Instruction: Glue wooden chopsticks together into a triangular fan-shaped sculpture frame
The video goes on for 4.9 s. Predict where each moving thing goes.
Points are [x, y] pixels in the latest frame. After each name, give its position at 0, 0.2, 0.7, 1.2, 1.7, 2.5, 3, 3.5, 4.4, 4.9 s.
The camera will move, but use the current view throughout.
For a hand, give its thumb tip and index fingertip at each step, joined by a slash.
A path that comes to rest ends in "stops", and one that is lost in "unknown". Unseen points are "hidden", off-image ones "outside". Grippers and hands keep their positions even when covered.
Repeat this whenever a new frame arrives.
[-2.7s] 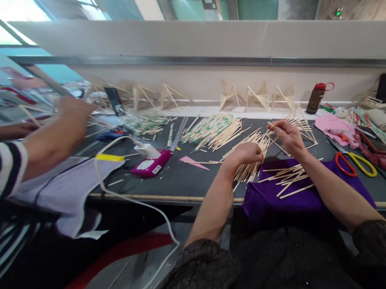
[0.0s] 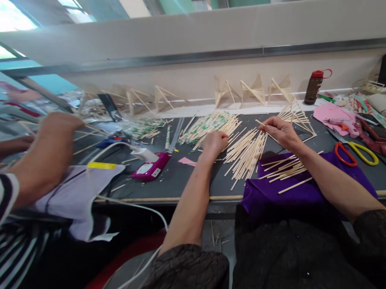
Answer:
wooden chopstick: [270, 133] [270, 133] [269, 133] [267, 133] [267, 132] [267, 133] [267, 133] [276, 126] [271, 126] [271, 127]
wooden chopstick: hidden hidden hidden hidden hidden hidden hidden [242, 119] [268, 129] [269, 129]
right hand: [262, 128]/[263, 131] [262, 128]/[262, 131] [261, 129]/[262, 132] [262, 129]/[260, 132] [262, 130]/[260, 133] [261, 131]/[260, 134] [261, 131]/[260, 135] [270, 116]/[268, 119] stops

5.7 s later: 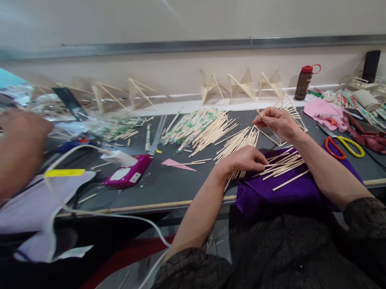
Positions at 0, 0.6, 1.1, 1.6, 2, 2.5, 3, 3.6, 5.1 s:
wooden chopstick: [268, 126] [263, 130] [264, 129] [263, 131] [263, 132] [263, 132] [268, 122] [265, 121] [263, 131]
wooden chopstick: hidden hidden hidden hidden hidden hidden [243, 119] [262, 127] [274, 159]
left hand: [263, 168]/[268, 168] [243, 148]/[239, 140] [236, 150]/[234, 143] [235, 157]/[237, 153] [218, 139]/[224, 139] [229, 139]/[231, 140] [248, 128]/[248, 128] [261, 139]/[265, 137] [266, 154]/[267, 152]
right hand: [259, 119]/[260, 120] [256, 125]/[254, 127] [255, 125]/[254, 128] [254, 127]/[254, 130] [254, 128]/[254, 131] [253, 128]/[253, 131] [261, 112]/[261, 116] [262, 111]/[262, 113] [253, 123]/[253, 126]

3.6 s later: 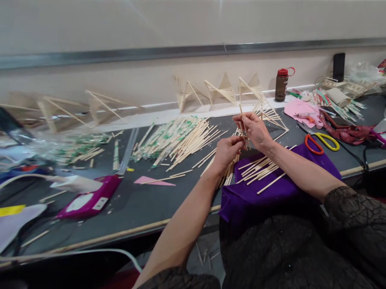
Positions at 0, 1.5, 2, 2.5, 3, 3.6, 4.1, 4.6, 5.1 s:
wooden chopstick: [244, 126] [241, 137] [239, 136] [248, 125] [241, 127] [242, 127] [242, 128] [247, 126] [247, 126]
wooden chopstick: [243, 132] [259, 163] hidden hidden hidden hidden hidden hidden hidden
wooden chopstick: hidden hidden hidden [240, 136] [242, 132] [242, 130] [244, 129] [245, 129] [258, 151]
left hand: [244, 144]/[248, 141] [250, 158]/[251, 157] [215, 153]/[215, 154] [242, 140]/[239, 139] [246, 141]/[244, 141] [245, 140]/[245, 140] [244, 141]/[246, 141] [241, 142]/[242, 144] [250, 157]/[252, 159]
right hand: [240, 116]/[240, 118] [229, 131]/[230, 133] [230, 134]/[230, 137] [241, 114]/[242, 117] [237, 117]/[237, 120] [236, 118]/[237, 121] [237, 118]/[240, 120] [239, 115]/[241, 117] [237, 123]/[239, 124]

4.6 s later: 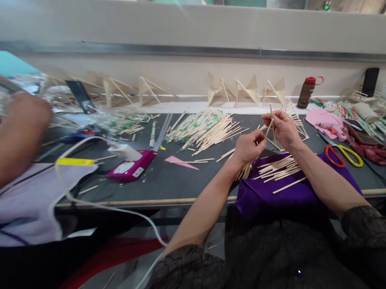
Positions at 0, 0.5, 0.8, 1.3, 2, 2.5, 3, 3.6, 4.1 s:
wooden chopstick: [273, 126] [274, 126] [269, 130] [266, 137] [269, 131] [271, 126] stops
wooden chopstick: [268, 128] [277, 151] [284, 160] hidden hidden hidden hidden hidden hidden
wooden chopstick: hidden hidden hidden hidden [241, 128] [267, 128] stops
left hand: [263, 141]/[263, 142] [268, 155]/[269, 158] [277, 163]/[278, 162] [236, 150]/[239, 151] [246, 130]/[245, 131] [268, 139]/[269, 139] stops
right hand: [268, 115]/[269, 117] [266, 121]/[266, 123] [262, 127]/[262, 128] [259, 130]/[258, 133] [261, 123]/[260, 126] [268, 115]/[269, 117] [270, 113]/[270, 115] [269, 116]/[269, 118] [268, 116]/[269, 120]

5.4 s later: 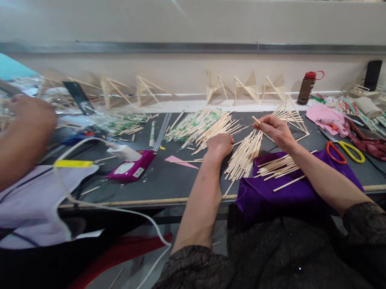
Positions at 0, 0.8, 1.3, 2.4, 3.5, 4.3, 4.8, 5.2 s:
wooden chopstick: [266, 131] [268, 124] [268, 125] [264, 131] [264, 131] [270, 124] [267, 123] [267, 124]
wooden chopstick: hidden hidden hidden hidden hidden [243, 120] [265, 127] [265, 127]
left hand: [235, 144]/[233, 145] [268, 138]/[267, 138] [267, 136]/[268, 136] [226, 135]/[229, 135] [226, 144]/[226, 144] [246, 127]/[246, 127] [266, 134]/[265, 134] [266, 134]/[266, 135]
right hand: [257, 124]/[256, 126] [264, 114]/[264, 117] [263, 115]/[264, 118] [256, 127]/[256, 129] [257, 127]/[256, 129] [264, 114]/[263, 117] stops

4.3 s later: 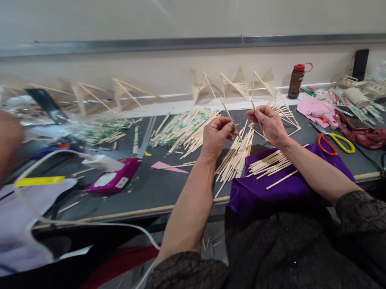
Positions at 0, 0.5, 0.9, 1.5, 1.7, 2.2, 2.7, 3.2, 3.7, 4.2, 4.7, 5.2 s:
wooden chopstick: [259, 121] [256, 120] [256, 121] [257, 122] [257, 122] [257, 122] [257, 117] [242, 149] hidden hidden hidden hidden
wooden chopstick: [231, 119] [255, 125] [255, 124] [256, 124] [256, 124] [256, 124] [252, 121] [246, 121] [257, 110] [277, 98] [271, 106] [273, 115]
left hand: [235, 126]/[236, 125] [257, 131]/[256, 132] [256, 131]/[257, 132] [257, 131]/[257, 132] [257, 131]/[257, 132] [257, 130]/[257, 132] [253, 131]/[254, 131] [249, 133]/[247, 134] [253, 120]/[254, 119] [268, 106]/[269, 111] [253, 106]/[253, 105] [255, 117]/[256, 114]
right hand: [252, 111]/[252, 114] [251, 109]/[252, 112] [251, 110]/[251, 113] [253, 109]/[253, 114] [254, 110]/[252, 114] [254, 110]/[252, 114] [252, 110]/[252, 112] [247, 145]/[247, 150] [272, 134]/[268, 138] [288, 91]/[287, 91] [289, 104]/[289, 104] [290, 114]/[290, 116]

